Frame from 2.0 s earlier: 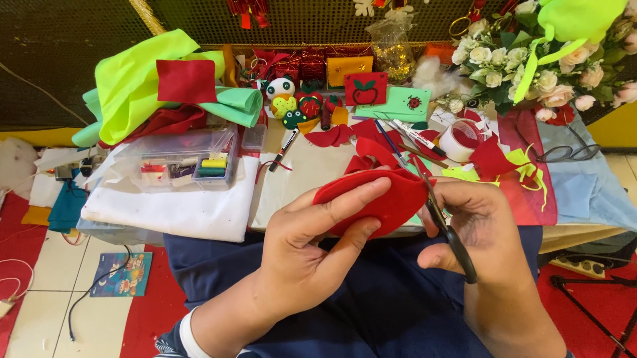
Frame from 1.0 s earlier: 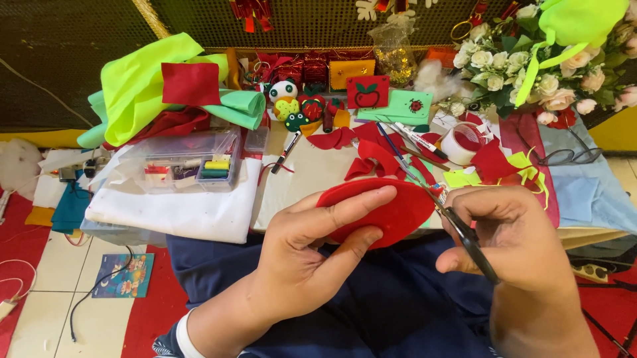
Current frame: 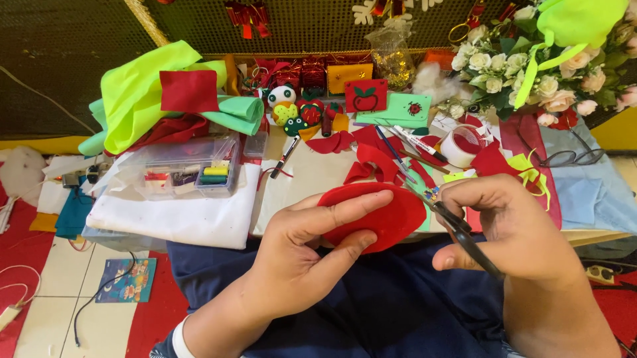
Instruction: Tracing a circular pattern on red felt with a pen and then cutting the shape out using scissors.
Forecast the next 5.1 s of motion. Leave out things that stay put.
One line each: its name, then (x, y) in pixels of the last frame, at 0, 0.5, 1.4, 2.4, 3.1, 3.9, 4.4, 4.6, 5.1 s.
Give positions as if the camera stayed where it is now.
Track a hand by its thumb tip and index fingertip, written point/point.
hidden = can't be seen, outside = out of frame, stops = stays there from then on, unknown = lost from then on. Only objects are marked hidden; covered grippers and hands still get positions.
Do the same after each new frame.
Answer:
red felt circle: (374, 217) (373, 217) (374, 218) (382, 235) (363, 225) (363, 227) stops
black-handled scissors: (448, 218) (449, 220) (494, 206) (490, 269) (440, 216) (424, 225) (424, 226) (422, 225) (467, 218)
left hand: (370, 234)/(385, 194) (370, 233)/(386, 193) (369, 236)/(385, 197) (408, 252)/(402, 238) (378, 206)/(378, 196) (381, 218)/(377, 211) (381, 219)/(378, 212) (380, 218)/(377, 214) (380, 216)/(374, 210)
right hand: (428, 262)/(478, 236) (432, 263)/(491, 230) (456, 263)/(451, 187) (423, 255)/(485, 217) (404, 261)/(454, 215) (387, 250)/(460, 229) (396, 249)/(470, 236) (407, 247)/(468, 237) (427, 269)/(485, 225)

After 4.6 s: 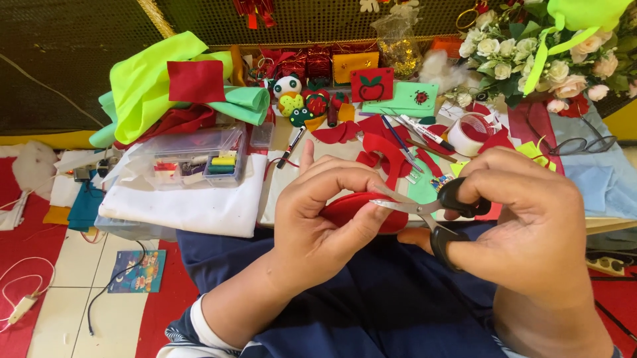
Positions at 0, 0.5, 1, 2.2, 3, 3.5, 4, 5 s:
red felt circle: (363, 212) (363, 214) (364, 212) (374, 209) (376, 213) (375, 221) stops
black-handled scissors: (426, 211) (470, 203) (421, 211) (497, 191) (482, 180) (447, 218) stops
left hand: (383, 202)/(380, 199) (383, 200)/(377, 194) (381, 201)/(381, 196) (384, 193)/(382, 184) (392, 191)/(388, 187) (394, 218)/(392, 212) (397, 220)/(393, 214) (398, 222)/(394, 215)
right hand: (411, 233)/(472, 221) (430, 253)/(489, 209) (387, 239)/(462, 215) (403, 214)/(476, 167) (406, 222)/(453, 167) (424, 231)/(478, 208) (427, 226)/(480, 214) (445, 221)/(479, 212)

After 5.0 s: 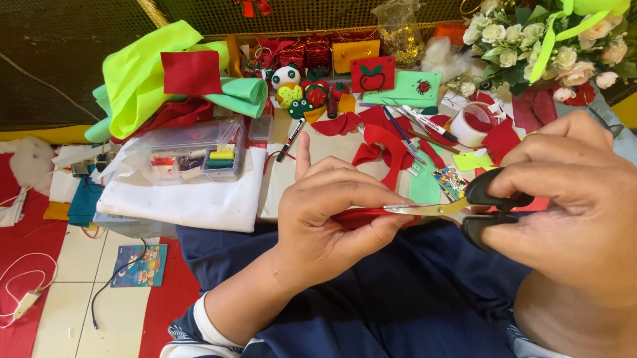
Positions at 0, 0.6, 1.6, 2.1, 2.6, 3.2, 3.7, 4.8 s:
red felt circle: (376, 217) (387, 210) (392, 176) (401, 174) (404, 174) (406, 163) (392, 177) (376, 142)
black-handled scissors: (453, 210) (507, 205) (477, 151) (488, 151) (496, 156) (488, 150) (484, 176) (420, 148)
left hand: (403, 216)/(399, 208) (393, 191)/(395, 172) (389, 165)/(359, 101) (383, 172)/(361, 117) (377, 166)/(366, 129) (386, 172)/(361, 122) (386, 170)/(380, 160) (370, 141)/(367, 141)
right hand: (451, 214)/(486, 204) (417, 210)/(482, 173) (417, 165)/(465, 135) (426, 158)/(467, 140) (433, 158)/(475, 146) (432, 155)/(463, 146) (412, 175)/(463, 163) (380, 148)/(414, 142)

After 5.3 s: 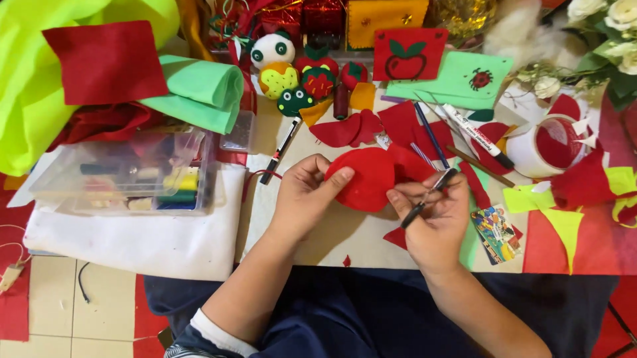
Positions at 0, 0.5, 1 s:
red felt circle: (361, 179) (363, 184) (367, 195)
left hand: (348, 169)/(342, 176) (361, 183)/(350, 151) (369, 194)/(353, 156)
right hand: (391, 189)/(428, 182) (385, 201)/(427, 189) (379, 205)/(424, 187)

